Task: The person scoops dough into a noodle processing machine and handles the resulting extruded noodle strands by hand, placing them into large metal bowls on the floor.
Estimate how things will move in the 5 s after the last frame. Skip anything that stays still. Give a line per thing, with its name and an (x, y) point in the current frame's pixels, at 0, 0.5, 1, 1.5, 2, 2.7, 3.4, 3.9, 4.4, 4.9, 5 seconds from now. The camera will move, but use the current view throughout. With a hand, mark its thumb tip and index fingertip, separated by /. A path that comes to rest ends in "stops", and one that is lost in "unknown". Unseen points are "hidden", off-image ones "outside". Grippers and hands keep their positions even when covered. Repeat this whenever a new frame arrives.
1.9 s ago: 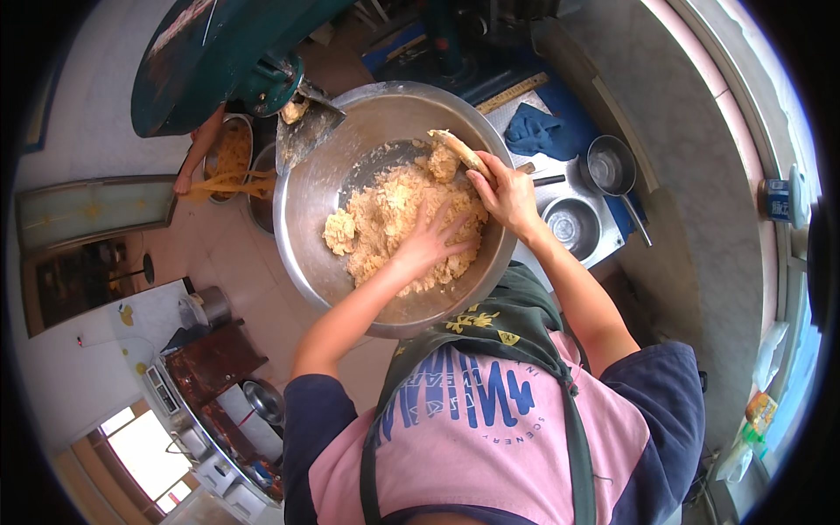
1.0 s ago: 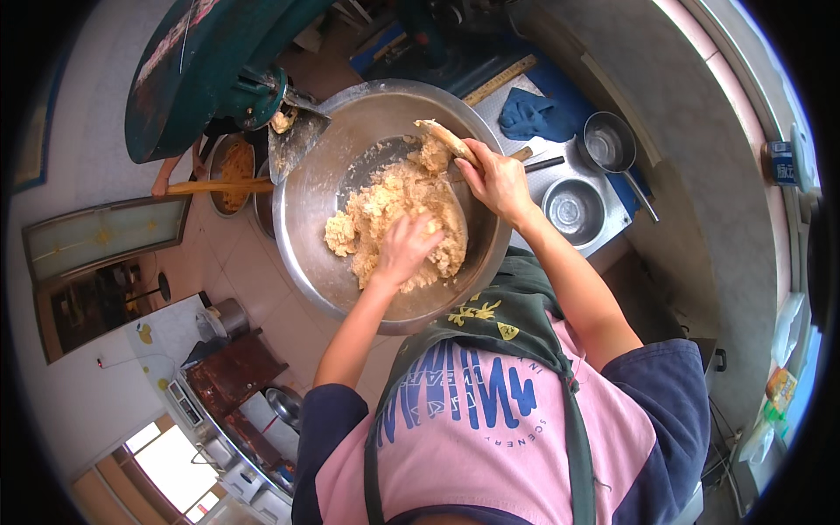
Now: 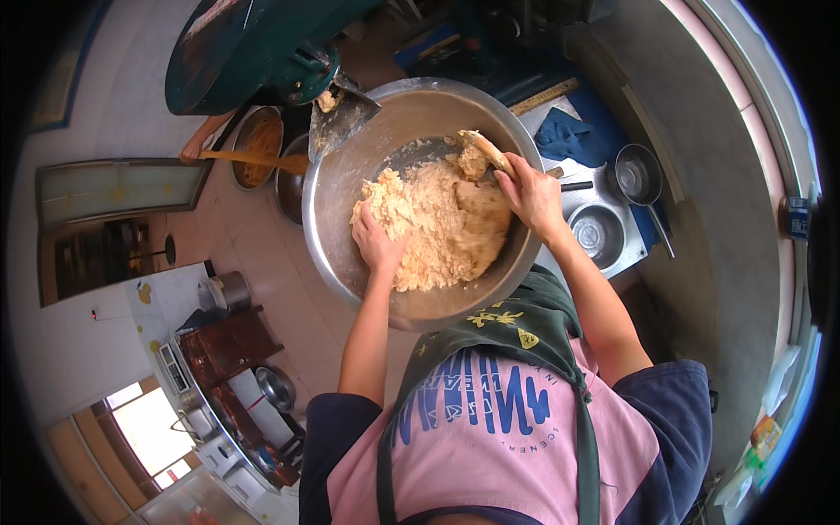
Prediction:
wooden pushing stick: (491, 151) (490, 150) (490, 151) (493, 150) (492, 154) (496, 153) (491, 145) (357, 118) (352, 108) (335, 93) (352, 110)
left hand: (407, 233)/(362, 201) (353, 201)/(329, 190) (417, 277)/(408, 229) (371, 247)/(356, 222) (453, 201)/(428, 171) (456, 266)/(469, 206) (365, 169)/(364, 176) (357, 122)/(350, 131) (362, 129)/(347, 135) (425, 234)/(407, 221) (414, 238)/(397, 230)
right hand: (502, 175)/(509, 157) (500, 174)/(506, 156) (500, 173)/(507, 156) (501, 173)/(508, 156) (502, 174)/(507, 157) (502, 175)/(509, 157) (502, 164)/(507, 149) (373, 123)/(361, 106) (360, 113)/(351, 107) (338, 95)/(341, 92) (351, 107)/(355, 102)

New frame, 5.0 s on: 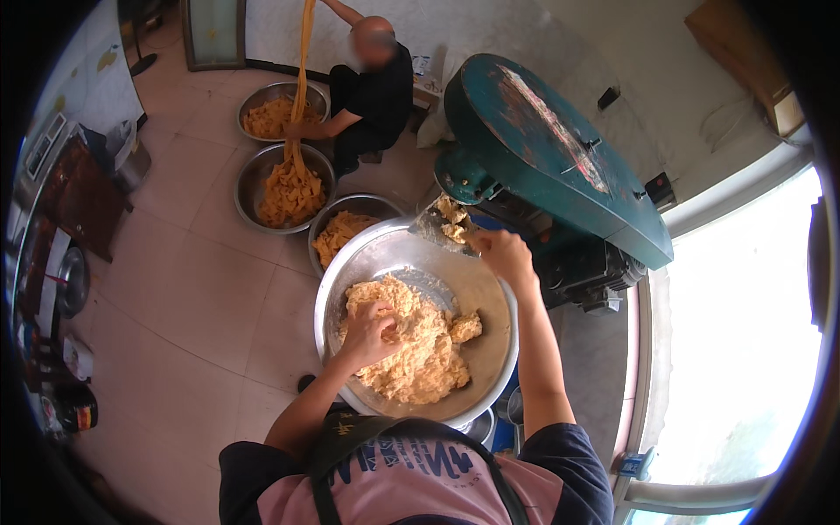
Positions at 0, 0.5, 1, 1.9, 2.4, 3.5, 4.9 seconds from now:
wooden pushing stick: (469, 238) (460, 220) (459, 214) (511, 331) (499, 332) (464, 227) hidden
crumbly yellow dough: (408, 341) (407, 347) (419, 346) (451, 347) (427, 348) (413, 348) (404, 345)
left hand: (400, 345)/(388, 326) (408, 316)/(402, 294) (387, 269)/(416, 276) (448, 209)/(473, 204) (473, 249)/(469, 216) (424, 281)/(428, 272) (405, 330)/(404, 329)
right hand: (475, 238)/(473, 235) (464, 229)/(461, 222) (456, 220)/(457, 220) (511, 346)/(518, 333) (499, 343)/(505, 331) (468, 226)/(469, 227) (471, 233)/(477, 228)

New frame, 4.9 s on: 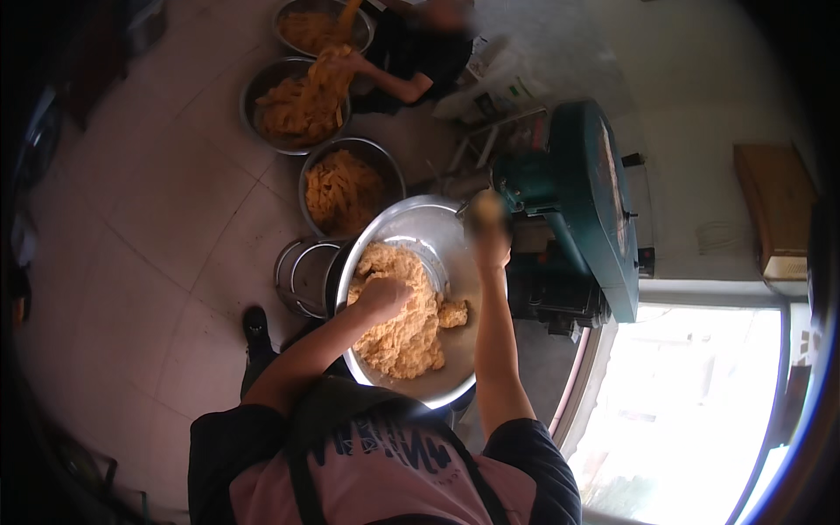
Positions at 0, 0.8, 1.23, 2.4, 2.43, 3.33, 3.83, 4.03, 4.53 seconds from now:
left hand: (399, 299)/(397, 298) (394, 300)/(395, 298) (394, 296)/(396, 293) (392, 283)/(393, 280) (392, 284)/(392, 281) (390, 280)/(388, 279) (390, 278)/(386, 279) (388, 278)/(385, 277) (388, 270)/(385, 269)
right hand: (484, 227)/(489, 224) (483, 215)/(485, 204) (490, 216)/(489, 215) (477, 220)/(478, 214) (476, 218)/(478, 212) (477, 215)/(480, 207) (482, 214)/(484, 203) (470, 216)/(471, 206) (476, 212)/(478, 206)

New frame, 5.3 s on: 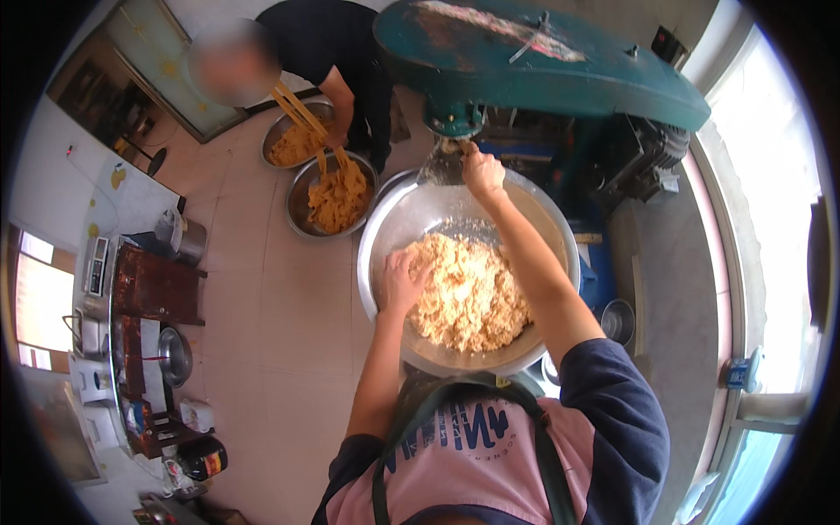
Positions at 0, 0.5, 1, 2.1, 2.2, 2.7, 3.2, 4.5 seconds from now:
wooden pushing stick: (469, 150) (538, 270) (540, 266) (541, 267) (540, 266) (539, 266) (539, 266) (447, 284)
left hand: (430, 271)/(417, 256) (441, 271)/(431, 233) (457, 226)/(442, 210) (472, 282)/(485, 265) (469, 291)/(476, 271) (409, 233)/(406, 213) (477, 259)/(479, 212) (422, 308)/(408, 296)
right hand: (467, 162)/(471, 155) (540, 286)/(547, 266) (542, 282)/(550, 266) (541, 283)/(549, 269) (540, 283)/(548, 268) (540, 284)/(547, 269) (541, 283)/(549, 269) (453, 300)/(442, 273)

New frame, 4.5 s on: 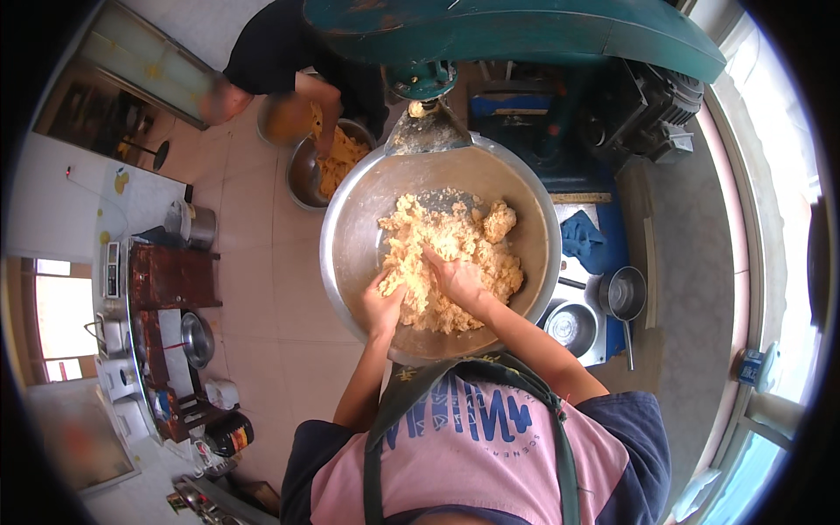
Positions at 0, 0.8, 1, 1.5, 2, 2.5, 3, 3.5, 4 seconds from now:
wooden pushing stick: (433, 256) (493, 244) (506, 217) (525, 231) (523, 229) (527, 231) (500, 180) (441, 123) (441, 115)
left hand: (404, 283)/(390, 270) (439, 328)/(454, 298) (468, 280)/(462, 232) (476, 233)/(465, 212) (432, 201)/(416, 190) (451, 150)/(411, 119) (455, 170)/(428, 124) (434, 198)/(428, 182) (378, 239)/(375, 238)
right hand: (440, 272)/(427, 244) (503, 265)/(504, 243) (517, 236)/(520, 212) (528, 252)/(534, 228) (529, 251)/(536, 228) (529, 250)/(535, 229) (513, 201)/(516, 177) (445, 138)/(439, 113) (439, 118)/(438, 113)

